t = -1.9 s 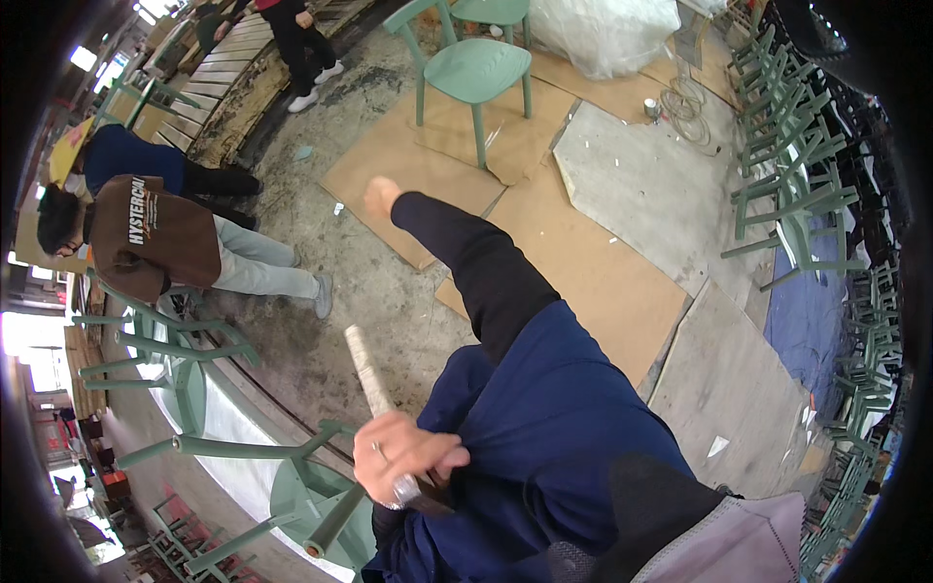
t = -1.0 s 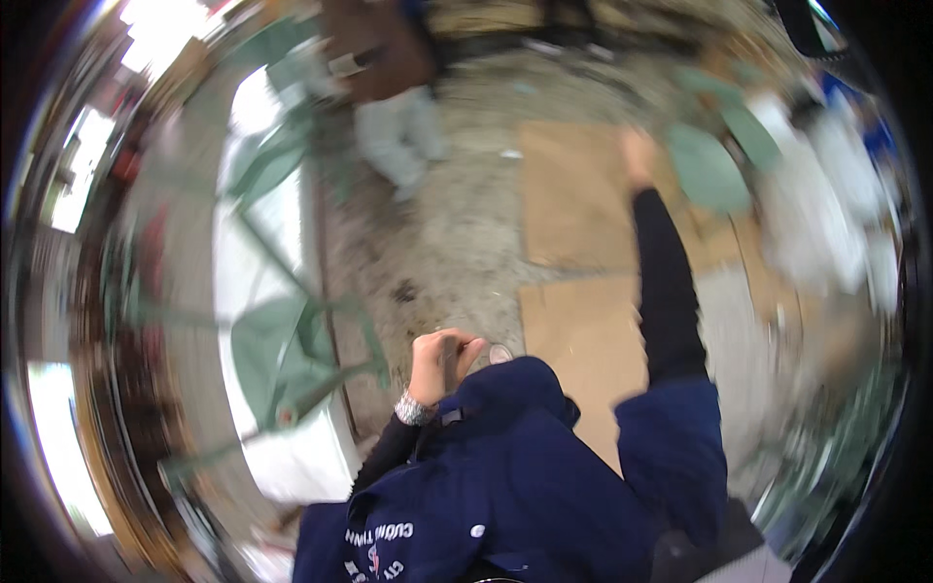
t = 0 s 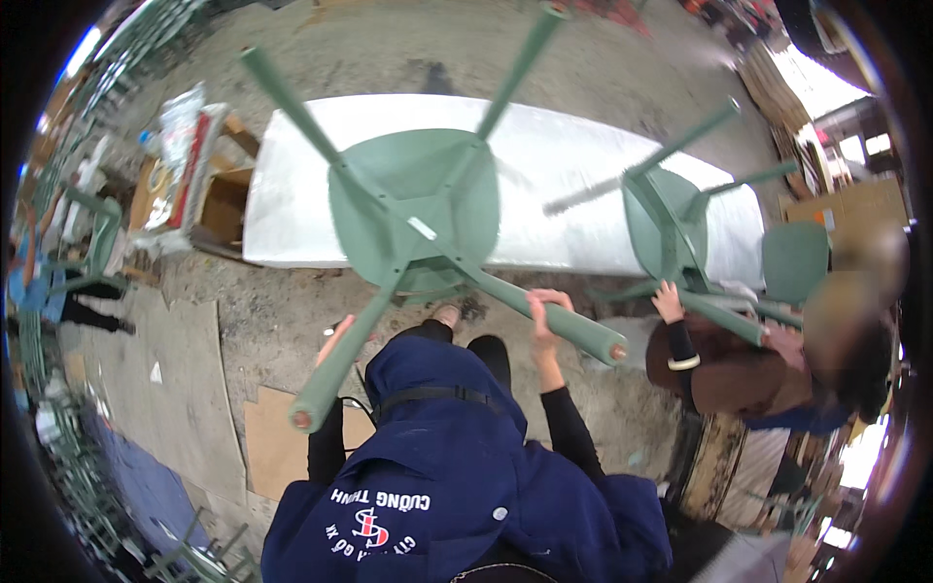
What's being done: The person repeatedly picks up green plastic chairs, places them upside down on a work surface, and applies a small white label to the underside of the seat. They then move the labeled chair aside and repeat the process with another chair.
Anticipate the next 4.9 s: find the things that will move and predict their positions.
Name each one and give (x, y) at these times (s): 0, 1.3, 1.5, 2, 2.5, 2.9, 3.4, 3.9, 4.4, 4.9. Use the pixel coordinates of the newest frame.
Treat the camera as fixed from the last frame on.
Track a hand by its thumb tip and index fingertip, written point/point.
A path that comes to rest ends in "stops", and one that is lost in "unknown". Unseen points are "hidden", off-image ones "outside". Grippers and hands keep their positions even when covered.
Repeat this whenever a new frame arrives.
green chair: (415, 208) (607, 211) (625, 220) (612, 216) (578, 217) hidden hidden hidden hidden hidden
hammer with a pale handle: hidden hidden hidden hidden (431, 420) (454, 494) (543, 439) (558, 463) (568, 481) (592, 558)
left hand: (345, 325)/(362, 325) (514, 295)/(515, 281) (566, 265)/(567, 259) (586, 270)/(568, 286) (444, 381)/(439, 383) (452, 489)/(454, 490) (542, 439)/(550, 436) (555, 462)/(560, 452) (561, 484)/(568, 472) (591, 571)/(589, 564)
right hand: (532, 299)/(538, 300) (671, 288)/(675, 288) (693, 286)/(694, 289) (637, 287)/(632, 291) (512, 333)/(512, 335) (438, 341)/(443, 343) (398, 371)/(399, 368) (421, 507)/(420, 503) (442, 508)/(440, 502) outside

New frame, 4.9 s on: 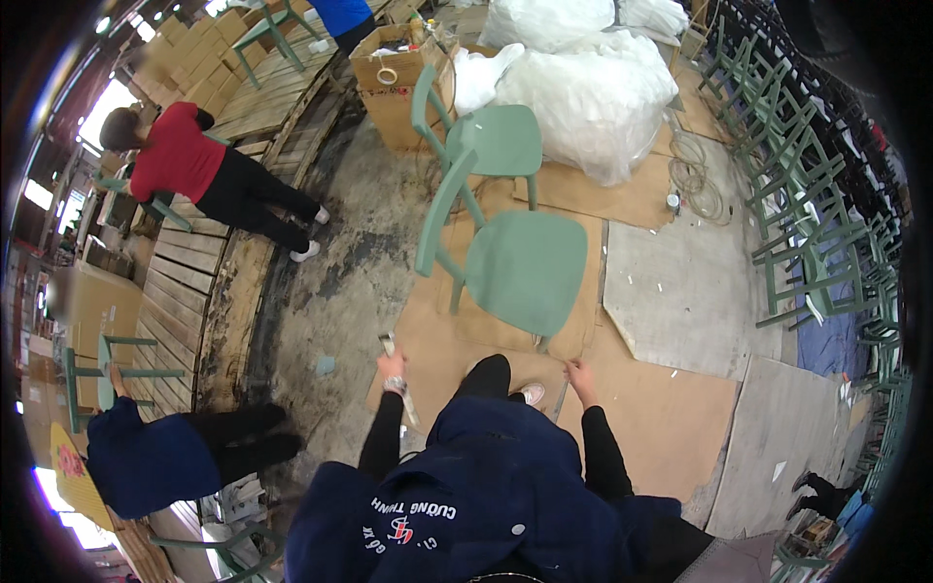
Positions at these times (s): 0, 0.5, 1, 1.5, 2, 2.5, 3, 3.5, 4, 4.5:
green chair: (523, 270) (520, 264) (549, 269) (566, 284) (575, 335) (568, 377) (571, 424) (543, 498) outside outside
hammer with a pale handle: (398, 377) (414, 247) (485, 236) (467, 272) (413, 253) (407, 250) (438, 224) (519, 285) (643, 525) outside
left hand: (399, 346)/(401, 357) (431, 223)/(421, 232) (494, 236)/(482, 240) (486, 257)/(486, 265) (431, 229)/(427, 238) (427, 242)/(418, 247) (460, 215)/(452, 224) (533, 238)/(544, 250) (632, 511)/(631, 517) outside
right hand: (566, 363)/(565, 363) (585, 426)/(583, 426) (570, 278)/(576, 283) (582, 231)/(589, 229) (622, 342)/(581, 342) (523, 353)/(523, 368) (510, 412)/(516, 422) (426, 458)/(435, 468) (449, 522)/(447, 530) (486, 579)/(481, 582)

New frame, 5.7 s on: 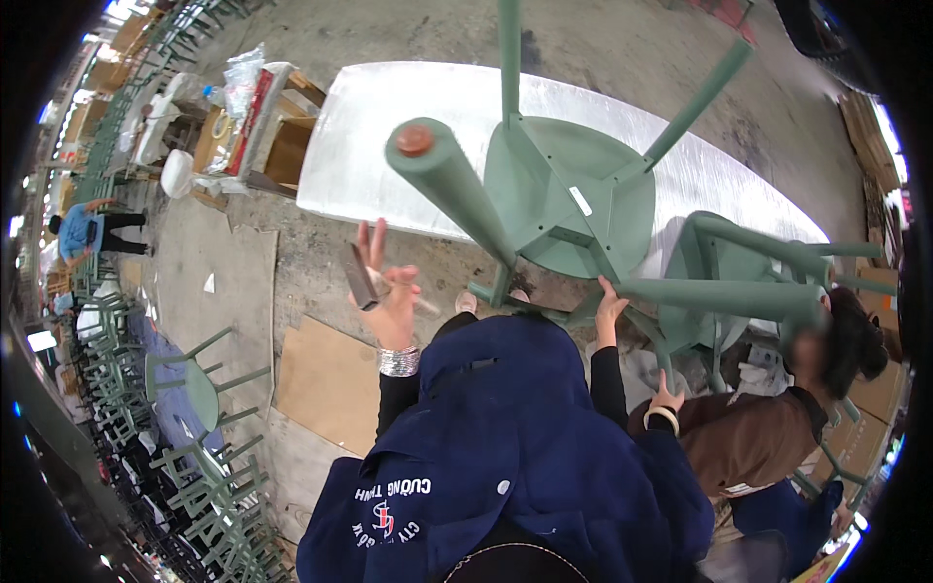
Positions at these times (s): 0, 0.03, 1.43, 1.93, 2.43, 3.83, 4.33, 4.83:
hammer with a pale handle: (385, 286) (394, 280) (390, 324) hidden hidden (341, 416) (295, 436) hidden
left hand: (399, 262)/(359, 232) (418, 255)/(374, 221) (411, 307)/(410, 299) (432, 309)/(421, 309) (463, 336)/(451, 336) (340, 415)/(353, 416) (289, 432)/(300, 430) (267, 445)/(275, 440)
right hand: (598, 275)/(610, 273) (600, 273)/(613, 272) (562, 343)/(562, 343) (568, 337)/(565, 335) (581, 353)/(579, 352) (275, 285)/(279, 284) (208, 391)/(211, 389) (168, 384)/(171, 381)

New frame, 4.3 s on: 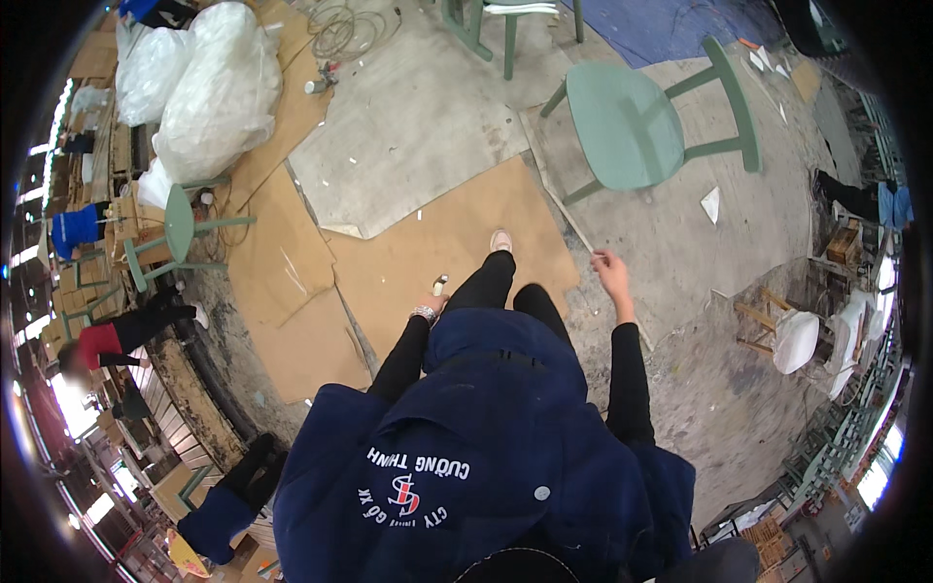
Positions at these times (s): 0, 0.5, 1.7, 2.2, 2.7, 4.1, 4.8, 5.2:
green chair: (627, 125) (627, 125) (590, 95) (505, 142) (498, 157) (515, 485) (496, 531) (541, 549)
hammer with a pale handle: (439, 291) hidden (506, 16) (425, 57) (356, 101) (529, 341) (535, 446) (542, 447)
left hand: (447, 295)/(440, 305) (448, 279)/(447, 294) (539, 2)/(536, 21) (456, 34)/(447, 42) (383, 79)/(377, 91) (553, 353)/(544, 358) (550, 457)/(538, 452) (556, 448)/(554, 448)
right hand: (597, 255)/(596, 251) (691, 127)/(689, 128) (652, 56)/(670, 67) (594, 154)/(600, 178) (569, 167)/(571, 177) (381, 565)/(376, 570) outside outside

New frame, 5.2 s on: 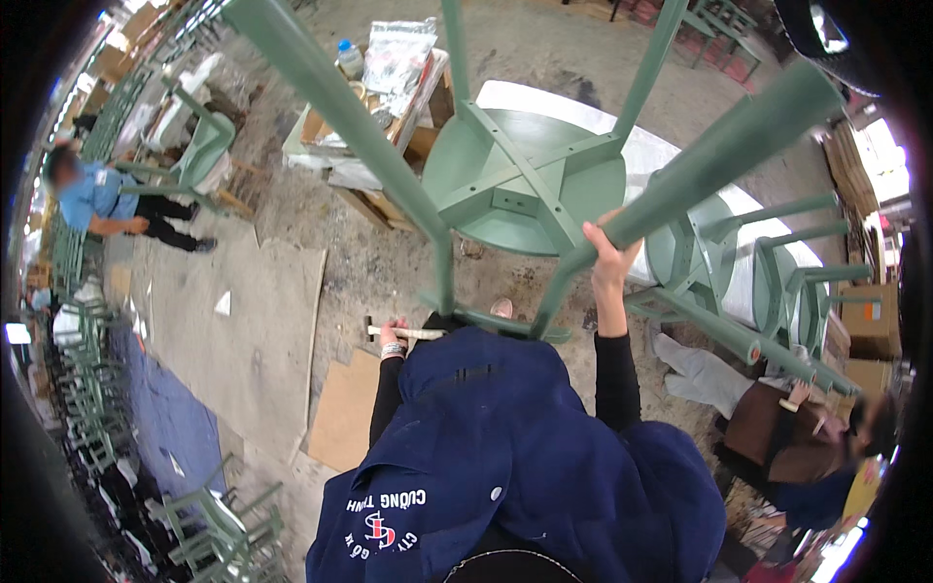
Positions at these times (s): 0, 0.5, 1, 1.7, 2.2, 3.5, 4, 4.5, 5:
green chair: (525, 182) (547, 202) (549, 213) (548, 203) stops
hammer with a pale handle: (402, 332) (389, 314) (435, 127) (455, 60) (383, 88) hidden hidden hidden hidden
left hand: (390, 319)/(394, 319) (362, 298)/(365, 307) (455, 115)/(453, 126) (490, 72)/(477, 66) (410, 97)/(408, 104) (370, 113)/(375, 102) (396, 126)/(415, 122) (401, 124)/(422, 121) (394, 102)/(408, 101)
right hand: (585, 225)/(602, 230) (631, 237)/(635, 240) (658, 238)/(658, 242) (570, 431)/(572, 431) (492, 214)/(486, 221) (371, 95)/(374, 89) (408, 118)/(417, 121) (415, 119)/(425, 125) (421, 105)/(430, 109)

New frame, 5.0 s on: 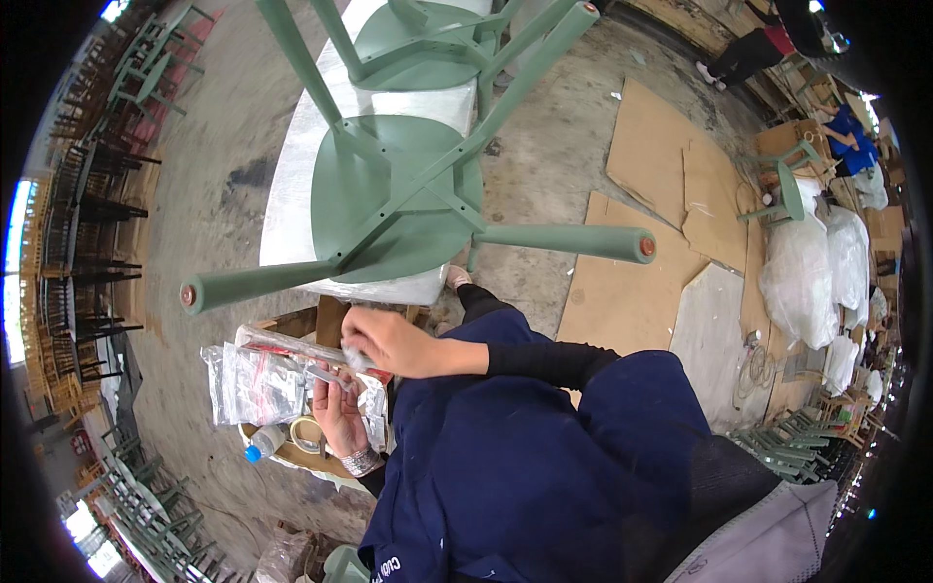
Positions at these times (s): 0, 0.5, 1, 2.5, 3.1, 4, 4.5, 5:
small white label: (338, 372) (347, 362) (352, 411) (343, 414) (349, 367) (353, 367) (353, 362) (351, 349)
left hand: (330, 382)/(322, 365) (362, 367)/(349, 358) (361, 409)/(355, 409) (357, 413)/(337, 408) (363, 386)/(351, 387) (347, 384)/(340, 378) (344, 380)/(339, 371) (322, 367)/(309, 363)
right hand: (349, 347)/(353, 334) (367, 362)/(356, 351) (326, 381)/(324, 377) (340, 410)/(335, 408) (353, 351)/(354, 348) (354, 356)/(354, 356) (356, 351)/(356, 351) (358, 332)/(357, 330)

